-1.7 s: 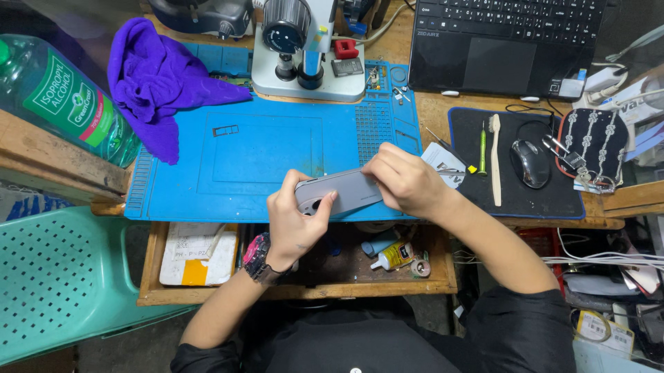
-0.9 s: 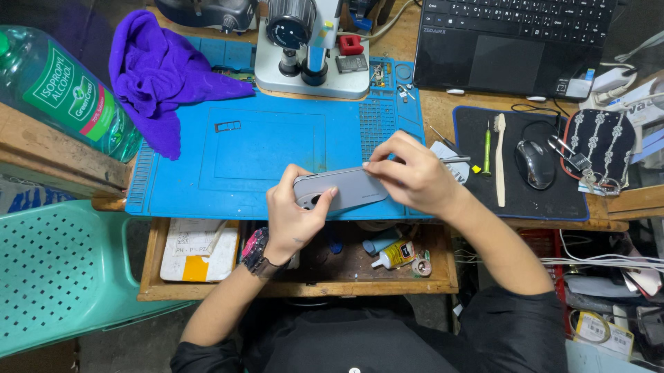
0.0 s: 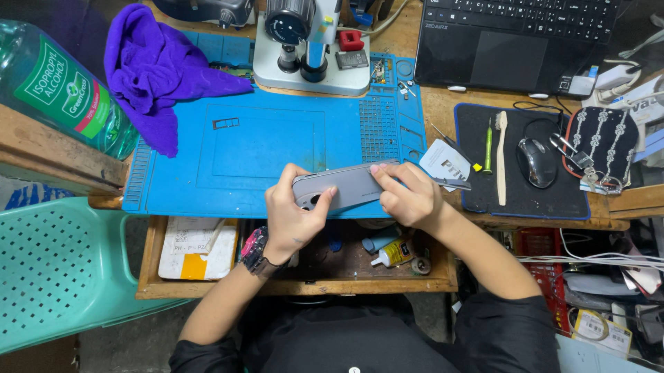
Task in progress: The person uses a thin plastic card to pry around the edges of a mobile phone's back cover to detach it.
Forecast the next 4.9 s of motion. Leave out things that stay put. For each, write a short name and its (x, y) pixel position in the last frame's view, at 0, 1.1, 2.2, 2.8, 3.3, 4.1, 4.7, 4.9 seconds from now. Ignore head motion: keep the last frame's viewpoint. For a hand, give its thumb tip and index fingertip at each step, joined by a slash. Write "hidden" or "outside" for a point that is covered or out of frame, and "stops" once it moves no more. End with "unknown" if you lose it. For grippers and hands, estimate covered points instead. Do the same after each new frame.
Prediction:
silver-grey smartphone: (344, 186) (340, 187) (342, 189) (347, 202) (345, 183) (341, 215) (338, 211) (337, 211)
slim metal blade tool: (427, 178) (421, 159) (428, 179) (435, 192) (425, 185) (411, 175) (417, 155) (410, 153)
left hand: (333, 186)/(312, 183) (331, 186)/(311, 181) (322, 183)/(303, 179) (325, 200)/(305, 192) (320, 193)/(324, 174) (330, 192)/(337, 182) (325, 189)/(332, 181) (324, 189)/(331, 183)
right hand: (378, 194)/(392, 192) (378, 166)/(388, 162) (409, 175)/(413, 174) (422, 199)/(431, 197) (393, 182)/(398, 181) (413, 178)/(403, 164) (410, 163)/(420, 127) (405, 163)/(409, 133)

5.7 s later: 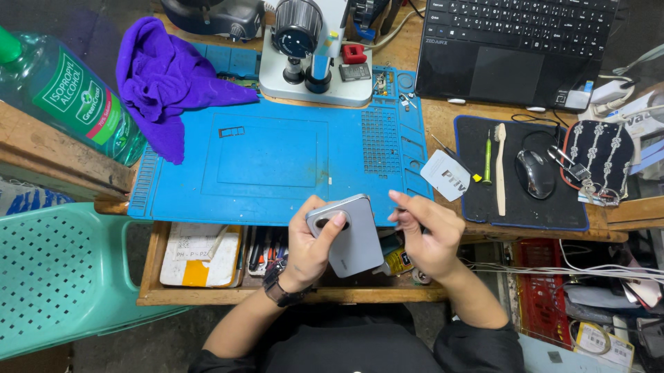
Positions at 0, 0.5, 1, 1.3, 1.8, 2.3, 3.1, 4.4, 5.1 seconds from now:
slim metal blade tool: (403, 220) (381, 206) (384, 212) (386, 215) (397, 211) (396, 204) (398, 219) (395, 213) (394, 201)
left hand: (343, 215)/(336, 221) (345, 219)/(339, 208) (350, 222)/(350, 200) (351, 222)/(351, 201) (351, 222)/(352, 204) (352, 225)/(356, 209) (348, 222)/(352, 205) (350, 222)/(352, 205) (339, 217)/(342, 202)
right hand: (397, 208)/(393, 192) (378, 200)/(379, 195) (376, 204)/(376, 198) (376, 204)/(376, 199) (379, 209)/(375, 203) (381, 212)/(375, 210) (379, 212)/(376, 203) (374, 209)/(375, 206) (370, 205)/(365, 200)

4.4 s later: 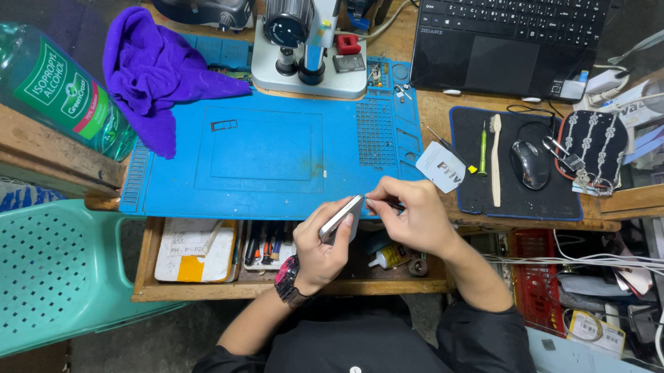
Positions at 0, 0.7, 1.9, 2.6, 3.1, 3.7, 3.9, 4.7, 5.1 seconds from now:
silver-grey smartphone: (343, 221) (337, 227) (343, 243) stops
slim metal blade tool: (392, 205) (392, 194) (426, 213) (429, 195) (413, 189) (412, 201) (415, 205) (409, 215) (407, 216)
right hand: (371, 202)/(373, 199) (367, 198)/(363, 193) (380, 212)/(374, 204) (385, 209)/(372, 199) (372, 200)/(367, 194) (371, 205)/(362, 196) stops

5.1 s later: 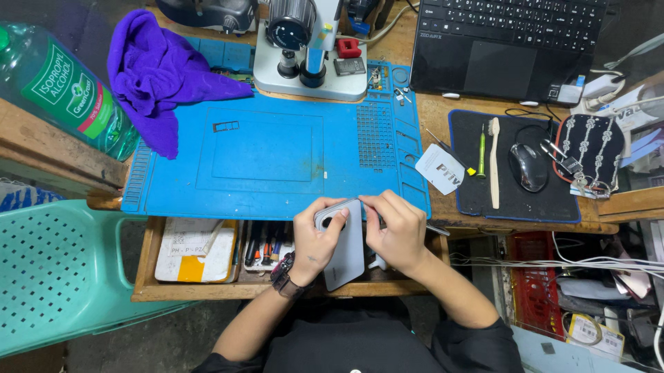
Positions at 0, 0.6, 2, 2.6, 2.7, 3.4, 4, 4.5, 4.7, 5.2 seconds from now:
slim metal blade tool: (407, 218) (395, 203) (378, 233) (381, 234) (380, 234) (381, 231) (401, 217) (411, 221) stops
right hand: (369, 205)/(363, 197) (369, 206)/(365, 198) (367, 211)/(370, 206) (367, 211)/(372, 206) (368, 212)/(372, 207) (366, 211)/(371, 208) (393, 206)/(393, 202) (370, 214)/(368, 205) stops

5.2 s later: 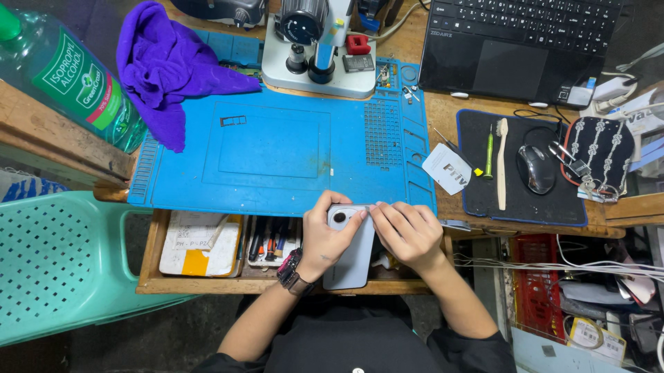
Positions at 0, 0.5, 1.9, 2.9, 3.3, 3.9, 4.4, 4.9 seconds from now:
slim metal blade tool: (421, 219) (423, 216) (427, 209) (428, 218) (425, 212) (424, 191) (429, 195) (426, 224)
right hand: (377, 212)/(375, 204) (380, 215)/(375, 203) (380, 216)/(373, 203) (380, 218)/(378, 208) (377, 216)/(377, 211) (386, 214)/(383, 209) (386, 213)/(385, 209) (386, 211)/(392, 214)

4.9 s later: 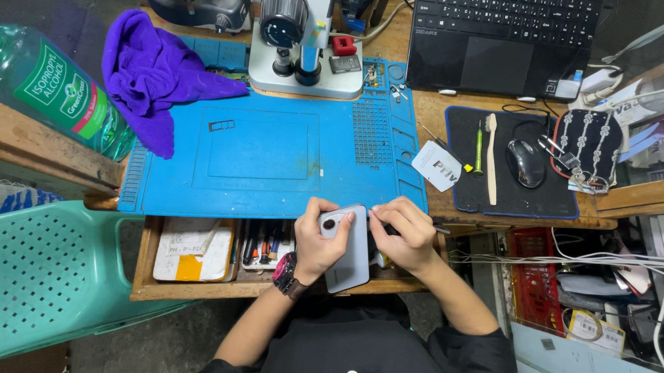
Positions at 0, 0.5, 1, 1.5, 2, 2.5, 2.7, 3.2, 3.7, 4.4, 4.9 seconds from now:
silver-grey smartphone: (344, 248) (346, 246) (345, 246) (344, 248) (344, 246) (343, 246) (343, 245) (344, 242) (353, 223) (344, 209) (351, 195)
slim metal blade tool: (412, 223) (411, 224) (415, 215) (393, 200) (410, 218) (388, 200) (392, 200) (415, 193) (415, 187) (409, 182) (420, 170)
left hand: (351, 214)/(335, 211) (351, 212)/(335, 210) (351, 213)/(335, 209) (349, 212)/(333, 210) (348, 211)/(332, 209) (348, 212)/(333, 209) (348, 212)/(332, 209) (345, 211)/(329, 208) (317, 198)/(304, 195) (297, 197)/(286, 195) (328, 196)/(323, 165)
right hand: (373, 210)/(378, 213) (370, 210)/(375, 212) (370, 207)/(376, 209) (367, 205)/(376, 204) (367, 207)/(370, 210) (365, 202)/(367, 199) (366, 206)/(366, 200) (418, 184)/(413, 171) (416, 184)/(407, 162) (406, 201)/(405, 180) (403, 183)/(417, 160)

